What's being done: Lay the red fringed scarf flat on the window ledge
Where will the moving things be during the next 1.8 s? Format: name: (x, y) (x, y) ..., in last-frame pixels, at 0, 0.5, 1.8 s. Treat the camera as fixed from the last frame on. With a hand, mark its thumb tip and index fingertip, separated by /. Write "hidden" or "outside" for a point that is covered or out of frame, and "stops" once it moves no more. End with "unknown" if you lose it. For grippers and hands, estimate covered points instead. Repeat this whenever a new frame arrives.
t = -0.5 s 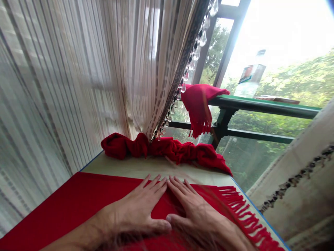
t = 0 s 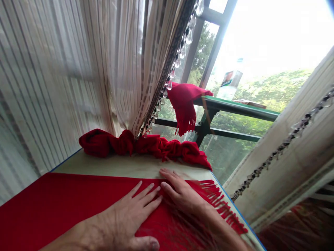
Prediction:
red fringed scarf: (123, 209) (120, 209) (117, 217)
left hand: (160, 250)/(166, 198) outside/(177, 237) (148, 238)/(151, 239)
right hand: (161, 185)/(158, 173) (162, 188)/(157, 175) (160, 192)/(153, 182)

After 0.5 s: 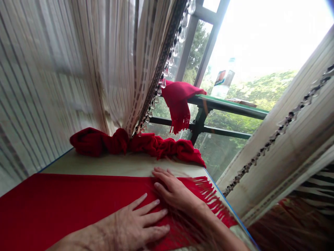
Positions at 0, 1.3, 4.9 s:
red fringed scarf: (112, 208) (109, 216) (114, 203)
left hand: outside/(170, 232) (141, 235)/(143, 236) (59, 178)/(64, 164)
right hand: (155, 185)/(151, 174) (153, 190)/(147, 180) (145, 202)/(140, 185)

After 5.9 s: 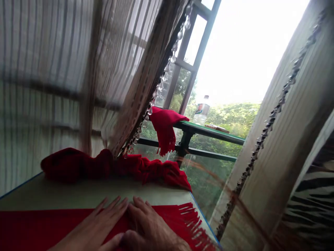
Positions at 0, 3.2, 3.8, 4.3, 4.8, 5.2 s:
red fringed scarf: (94, 231) (94, 237) (96, 238) (93, 239) (87, 244) (88, 245)
left hand: (123, 235)/(129, 203) (123, 249)/(135, 219) (127, 246)/(135, 218) outside/(136, 219) outside/(143, 215) outside/(138, 218)
right hand: (123, 239)/(127, 203) (190, 193)/(189, 203) unknown

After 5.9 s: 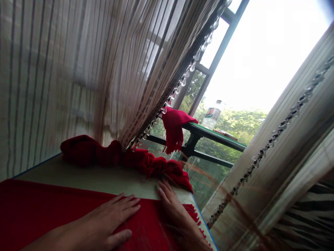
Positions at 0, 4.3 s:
left hand: (132, 235)/(142, 206) (133, 228)/(137, 200)

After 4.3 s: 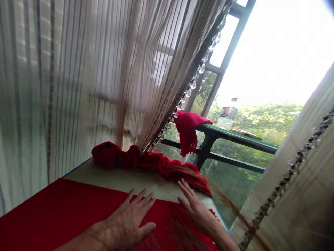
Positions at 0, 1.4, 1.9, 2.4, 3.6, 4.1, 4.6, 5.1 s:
red fringed scarf: (120, 222) (119, 217) (115, 218) (119, 214) (123, 215) (138, 215) (135, 222) (129, 223)
left hand: (154, 226)/(156, 200) (155, 229)/(157, 200) (158, 233)/(153, 197) (156, 227)/(154, 196) (73, 178)/(78, 167) (147, 202)/(150, 203) (151, 209)/(156, 207) (150, 209)/(156, 208)

